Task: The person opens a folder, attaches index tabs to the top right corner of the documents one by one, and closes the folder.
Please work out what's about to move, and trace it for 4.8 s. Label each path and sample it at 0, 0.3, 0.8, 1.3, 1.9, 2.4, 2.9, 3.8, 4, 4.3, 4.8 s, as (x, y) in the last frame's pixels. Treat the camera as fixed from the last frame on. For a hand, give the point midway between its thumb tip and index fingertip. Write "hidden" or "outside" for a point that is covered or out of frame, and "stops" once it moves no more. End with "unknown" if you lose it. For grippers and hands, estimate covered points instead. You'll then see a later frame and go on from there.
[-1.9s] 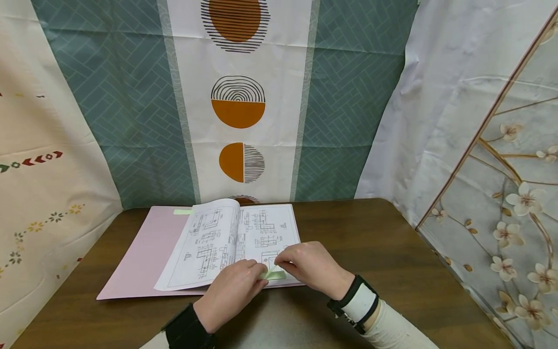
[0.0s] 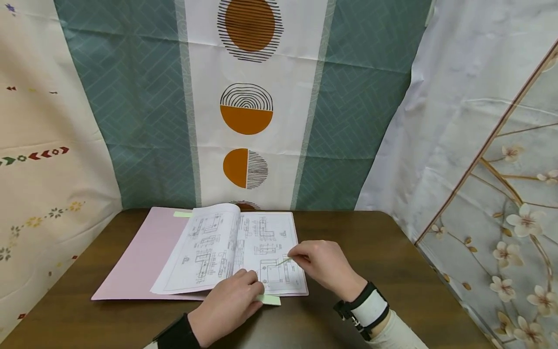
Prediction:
green index tab: (284, 261) (289, 258) (292, 253) (295, 243) (298, 225) (297, 217) (293, 217) stops
left hand: (258, 303) (256, 307) (257, 307) (256, 285) (252, 287) stops
right hand: (289, 259) (293, 258) (296, 253) (300, 244) (300, 224) (299, 216) (295, 214) (296, 216) stops

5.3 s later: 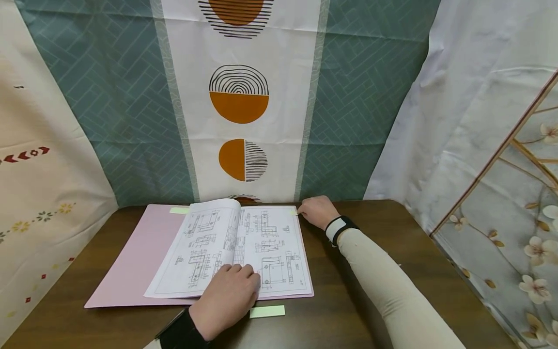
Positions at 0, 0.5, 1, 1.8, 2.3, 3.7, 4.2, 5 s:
left hand: (253, 290) (259, 275) (287, 229) (291, 224) (292, 223) (289, 223) (282, 225) (258, 230)
right hand: (297, 213) (297, 216) (297, 215) (296, 213) (296, 214) (295, 213) (296, 210) (300, 235)

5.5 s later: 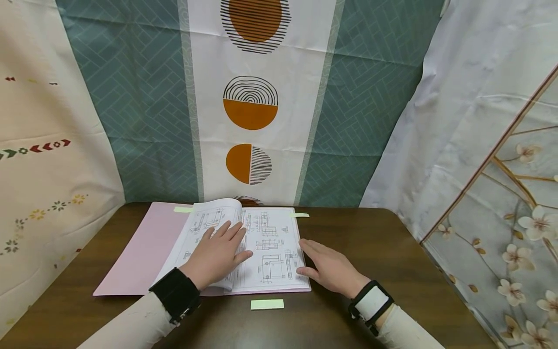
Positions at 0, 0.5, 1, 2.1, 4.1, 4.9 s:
pink folder with documents: (194, 244) (194, 244) (194, 244) (213, 247) (224, 238) (249, 235)
left hand: (243, 244) (232, 253) (222, 254) (137, 247) (149, 224) (210, 234)
right hand: (297, 258) (296, 272) (295, 281) (298, 288) stops

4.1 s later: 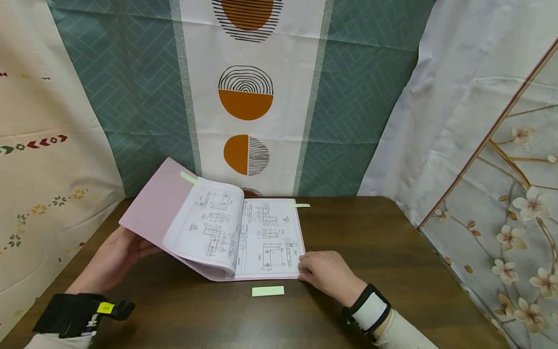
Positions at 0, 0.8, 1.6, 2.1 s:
pink folder with documents: (222, 229) (247, 226) (266, 230) (268, 235)
left hand: (148, 215) (208, 224) (241, 242) (245, 248)
right hand: (297, 277) (297, 276) (302, 273) (318, 252)

